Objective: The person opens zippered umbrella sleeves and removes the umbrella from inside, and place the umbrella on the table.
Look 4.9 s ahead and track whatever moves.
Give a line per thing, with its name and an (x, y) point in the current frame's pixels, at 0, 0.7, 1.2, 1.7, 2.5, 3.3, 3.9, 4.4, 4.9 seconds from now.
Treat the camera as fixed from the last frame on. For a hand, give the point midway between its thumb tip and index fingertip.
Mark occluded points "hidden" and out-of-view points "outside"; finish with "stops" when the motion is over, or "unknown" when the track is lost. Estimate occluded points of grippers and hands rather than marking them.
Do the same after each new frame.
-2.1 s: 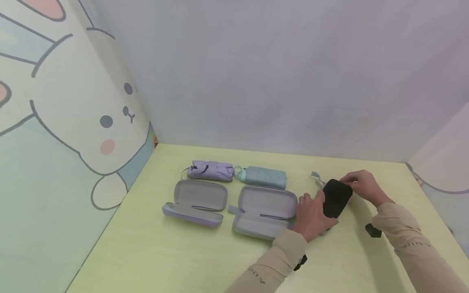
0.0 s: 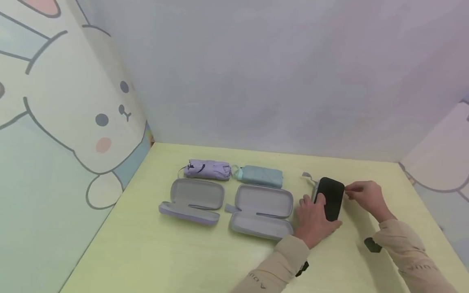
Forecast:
left hand: (336, 217) (346, 222) stops
right hand: (350, 192) (349, 192) (347, 192) (348, 196) (349, 199) (349, 203) (350, 207) (349, 209) (349, 211)

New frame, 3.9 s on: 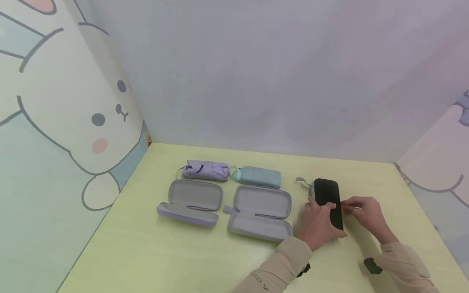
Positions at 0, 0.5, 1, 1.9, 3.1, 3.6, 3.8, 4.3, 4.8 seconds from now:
right hand: (347, 208) (347, 209) (347, 211) (348, 219) (348, 230) (349, 234) (350, 236) (352, 240) (348, 246)

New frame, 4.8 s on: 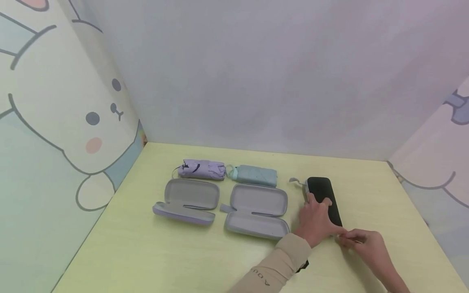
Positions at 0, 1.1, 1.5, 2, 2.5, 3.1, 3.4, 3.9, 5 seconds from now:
left hand: (342, 221) (335, 214) (338, 223) (342, 219) (343, 216) (345, 216) (344, 216) (332, 205) (317, 203)
right hand: (344, 242) (338, 246) (339, 245) (345, 246) (345, 245) (341, 247) (346, 247) (352, 243) (357, 240)

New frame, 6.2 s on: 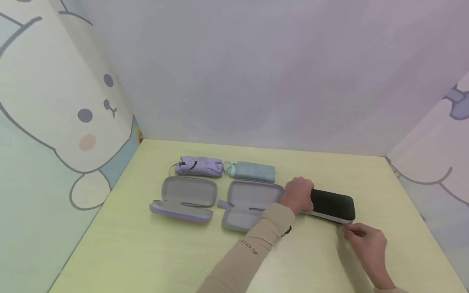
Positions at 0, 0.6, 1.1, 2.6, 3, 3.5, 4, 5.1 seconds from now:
black zippered umbrella case: (325, 205) (326, 204) (326, 204) (327, 204) (330, 208) (330, 218) (330, 222) (329, 224)
left hand: (311, 202) (310, 204) (311, 204) (314, 203) (315, 204) (320, 226) (321, 239) (320, 246)
right hand: (347, 231) (334, 227) (326, 225) (318, 223) (342, 224) (375, 209) (349, 208) (343, 211)

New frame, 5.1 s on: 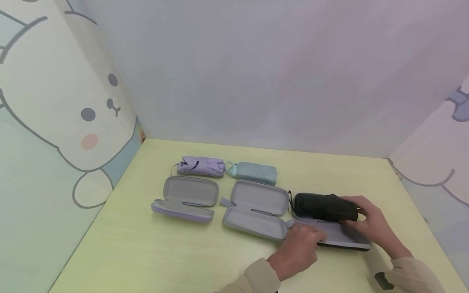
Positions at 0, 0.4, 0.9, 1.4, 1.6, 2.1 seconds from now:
black folded umbrella: (326, 207) (327, 208) (336, 191) (327, 175) (324, 176) (318, 177)
right hand: (345, 212) (348, 215) (360, 201) (347, 182) (343, 181) (336, 182)

